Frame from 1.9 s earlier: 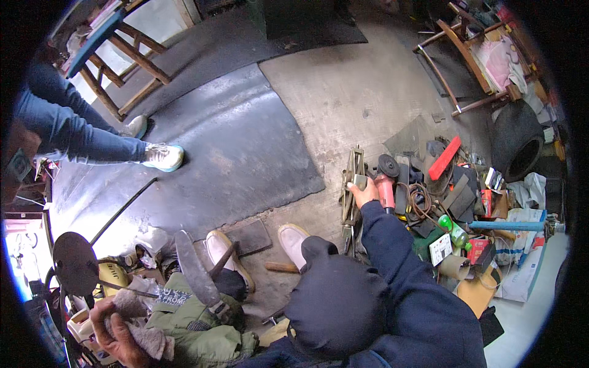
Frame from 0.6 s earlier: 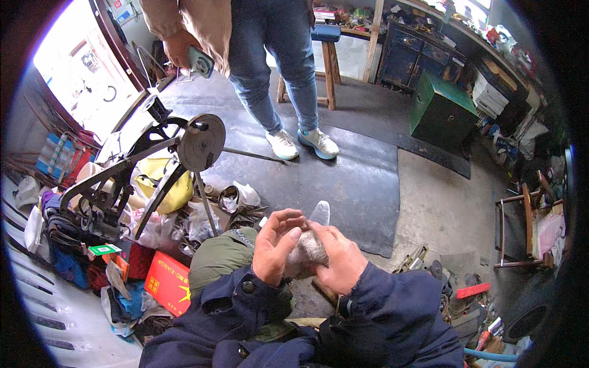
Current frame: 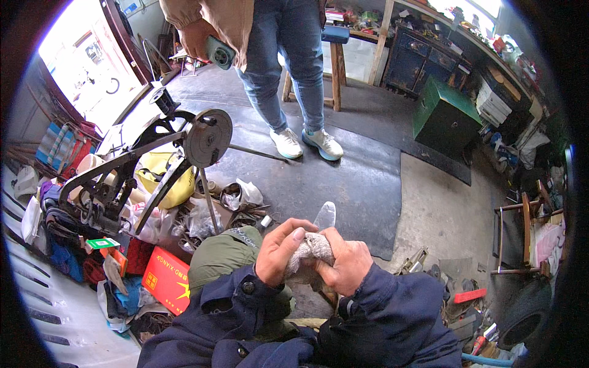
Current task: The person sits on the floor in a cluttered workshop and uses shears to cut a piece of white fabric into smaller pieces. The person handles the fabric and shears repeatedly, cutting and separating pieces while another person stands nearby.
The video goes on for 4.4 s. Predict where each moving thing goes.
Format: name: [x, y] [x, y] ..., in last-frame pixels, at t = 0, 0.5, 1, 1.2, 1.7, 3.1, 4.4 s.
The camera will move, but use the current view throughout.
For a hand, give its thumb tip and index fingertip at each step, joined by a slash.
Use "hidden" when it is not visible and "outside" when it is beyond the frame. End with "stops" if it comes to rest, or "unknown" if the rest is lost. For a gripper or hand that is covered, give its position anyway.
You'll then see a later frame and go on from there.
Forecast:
grey cloth rag: [310, 252] [312, 252] [318, 241] [320, 243] [316, 245] [315, 243] [203, 268]
left hand: [300, 231]/[314, 229] [304, 232]/[318, 231] [325, 253]/[315, 212] [329, 256]/[319, 214] [324, 250]/[320, 226] [313, 232]/[312, 212] [212, 262]/[196, 239]
right hand: [310, 262]/[321, 239] [311, 263]/[321, 241] [324, 253]/[327, 218] [326, 253]/[328, 218] [324, 255]/[325, 221] [324, 255]/[331, 218] [368, 203]/[368, 213]

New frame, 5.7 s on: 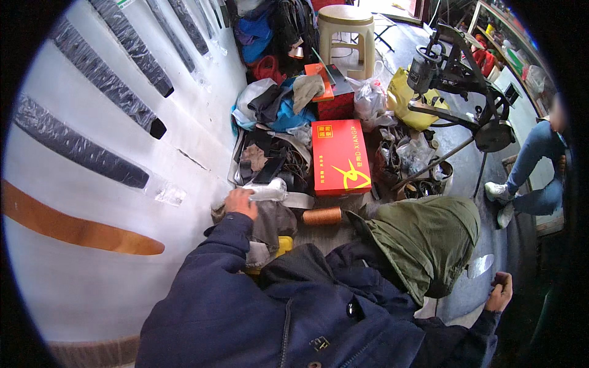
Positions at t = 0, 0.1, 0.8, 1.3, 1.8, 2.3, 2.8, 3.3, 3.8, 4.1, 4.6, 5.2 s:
black smartphone: [270, 170] [270, 170] [270, 170] [270, 170] [270, 170] [270, 170] [246, 167] [307, 148] [324, 139] stops
white plastic-wrapped bundle: [267, 190] [267, 190] [267, 190] [267, 190] [267, 190] [265, 188] [284, 162] [284, 162] [284, 162] [284, 162] [266, 181] [270, 179]
left hand: [254, 203]/[253, 192] [273, 207]/[275, 199] [304, 206]/[305, 204] [296, 207]/[299, 200] [307, 214]/[306, 204] [280, 194]/[275, 182] [275, 180]/[258, 165] [311, 160]/[293, 147] [322, 153]/[313, 140] [305, 221]/[304, 213] [282, 205]/[280, 181] [273, 195]/[270, 174]
right hand: [499, 285]/[499, 275] [500, 286]/[497, 281] [513, 273]/[509, 267] [485, 221]/[481, 215] [482, 218]/[477, 216] [479, 224]/[476, 222] [470, 231]/[467, 230] [461, 220]/[458, 220] [460, 218]/[457, 217] [461, 217]/[457, 217] [461, 229]/[457, 228] [458, 233]/[455, 231]

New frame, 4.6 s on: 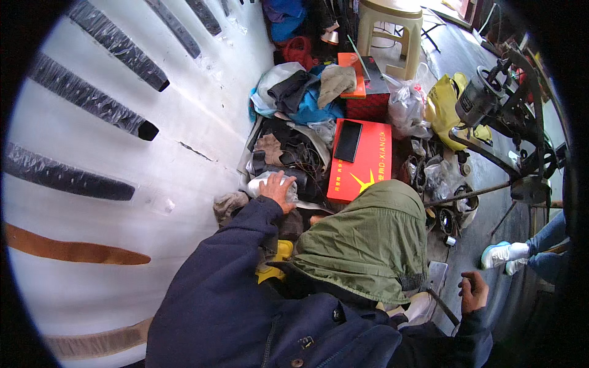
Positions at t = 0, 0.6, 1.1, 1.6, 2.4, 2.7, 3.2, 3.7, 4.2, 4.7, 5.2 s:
white plastic-wrapped bundle: [271, 187] [280, 180] [283, 154] [288, 165] [289, 167] [291, 168] [301, 161] stops
small off-white fabric scrap: hidden hidden hidden hidden hidden hidden hidden hidden hidden [297, 147] [289, 130]
left hand: [291, 204]/[293, 179] [283, 193]/[283, 169] [293, 169]/[302, 150] [309, 226]/[313, 217] [307, 172]/[299, 161] [299, 168]/[294, 162] [300, 163]/[298, 150] [301, 161]/[300, 152] [299, 153]/[302, 147] [286, 146]/[284, 142] [270, 135]/[272, 132]
right hand: [467, 280]/[464, 277] [463, 283]/[460, 280] [461, 281]/[460, 278] [458, 277]/[455, 274] [456, 281]/[453, 280] [454, 281]/[452, 280] [452, 283]/[450, 282] stops

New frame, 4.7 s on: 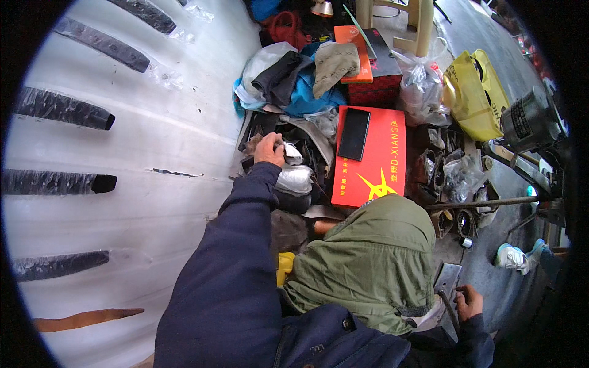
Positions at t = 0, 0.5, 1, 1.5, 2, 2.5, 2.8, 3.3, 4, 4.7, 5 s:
small off-white fabric scrap: [291, 150] [280, 129] [283, 162] [299, 182] stops
dark leather scrap: hidden hidden hidden hidden hidden hidden hidden [287, 134] [276, 130] [273, 127] hidden
left hand: [281, 143]/[279, 139] [262, 132]/[265, 128] [262, 157]/[267, 154] [262, 174]/[264, 169] [296, 149]/[293, 146] [289, 155]/[283, 150] [297, 157]/[297, 148] [301, 151]/[299, 144] [259, 126]/[261, 126] [282, 150]/[281, 140] [283, 144]/[288, 130]

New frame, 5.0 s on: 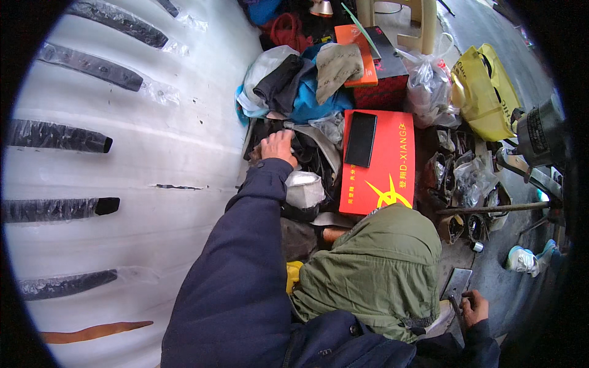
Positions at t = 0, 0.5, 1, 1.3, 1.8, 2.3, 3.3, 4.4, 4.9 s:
large white fabric piece: hidden hidden [288, 164] [280, 164] [286, 158] [261, 142] [478, 305] [484, 296] [489, 298]
left hand: [289, 151]/[294, 137] [305, 152]/[306, 149] [281, 158]/[266, 159] [277, 163]/[256, 151] [275, 158]/[270, 155] [245, 134]/[243, 130] [449, 309]/[479, 270] [471, 292]/[486, 281] [464, 313]/[483, 290]
right hand: [466, 303]/[465, 299] [466, 302]/[465, 298] [465, 302]/[465, 298] [465, 302]/[465, 298] [464, 301]/[464, 298] [465, 296]/[465, 293] [493, 323]/[491, 315] [488, 305]/[467, 304] [495, 307]/[498, 292]

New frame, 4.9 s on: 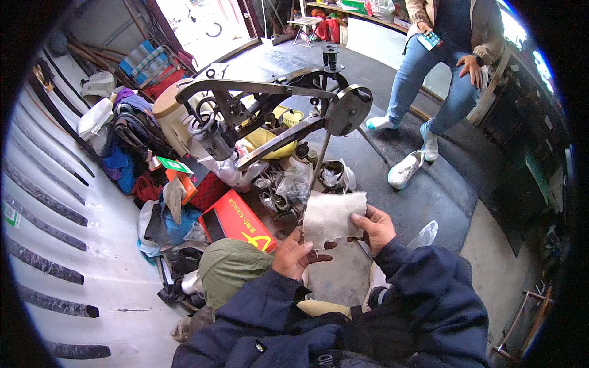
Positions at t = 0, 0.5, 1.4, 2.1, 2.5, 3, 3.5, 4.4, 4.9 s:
large white fabric piece: [333, 217] [331, 228] [326, 232] [311, 237] [316, 234] [325, 228] [329, 231] [353, 218] [365, 168]
black-handled metal shears: hidden hidden hidden hidden hidden outside outside [481, 312] [415, 152]
left hand: [310, 242]/[318, 221] [319, 241]/[328, 238] [319, 239]/[327, 235] [297, 228]/[311, 232] [312, 228]/[316, 230] [326, 226]/[326, 226] [329, 228]/[330, 226] [336, 228]/[344, 226] [351, 182]/[362, 177]
right hand: [353, 214]/[348, 208] [351, 223]/[345, 221] [376, 197]/[372, 194] [381, 325]/[382, 324] [364, 324]/[363, 325] [368, 357]/[359, 360] outside [472, 307]/[478, 301] [392, 156]/[383, 148]

